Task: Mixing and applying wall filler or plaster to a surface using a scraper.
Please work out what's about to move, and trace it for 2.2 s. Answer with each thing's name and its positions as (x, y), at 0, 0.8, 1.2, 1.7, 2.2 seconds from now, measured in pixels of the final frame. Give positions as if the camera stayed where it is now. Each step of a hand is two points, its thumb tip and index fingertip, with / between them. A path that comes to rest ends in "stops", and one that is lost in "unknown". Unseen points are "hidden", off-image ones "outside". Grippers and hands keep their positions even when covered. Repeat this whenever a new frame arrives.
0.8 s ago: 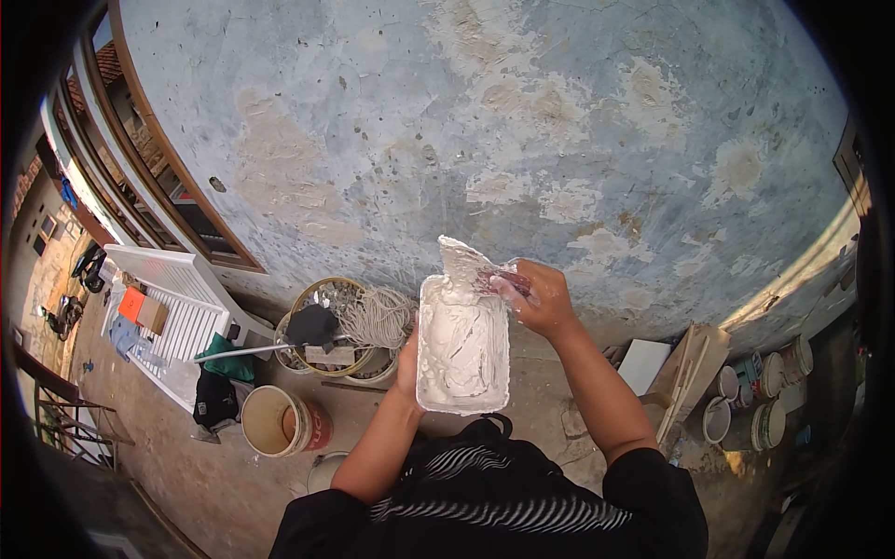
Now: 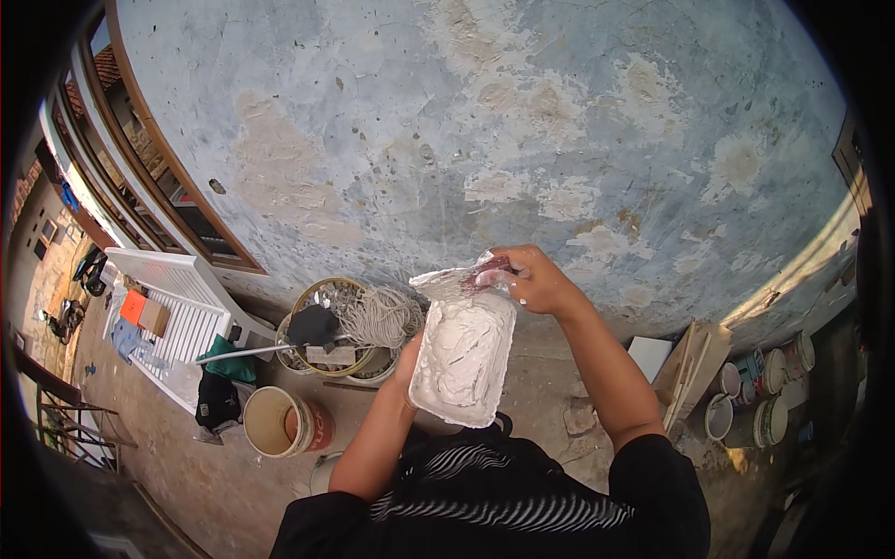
white rectangular tub of filler: (463, 356) (466, 368) (469, 374) (451, 352) (441, 319)
plaster-covered scraper with red handle: (464, 279) (443, 320) (440, 333) (462, 341) (434, 326)
left hand: (434, 315)/(476, 312) (448, 315)/(485, 320) (458, 324)/(484, 325) (419, 322)/(459, 314) (395, 310)/(434, 290)
right hand: (486, 277)/(480, 275) (476, 312)/(451, 307) (476, 325)/(450, 319) (492, 342)/(477, 336) (458, 339)/(460, 329)

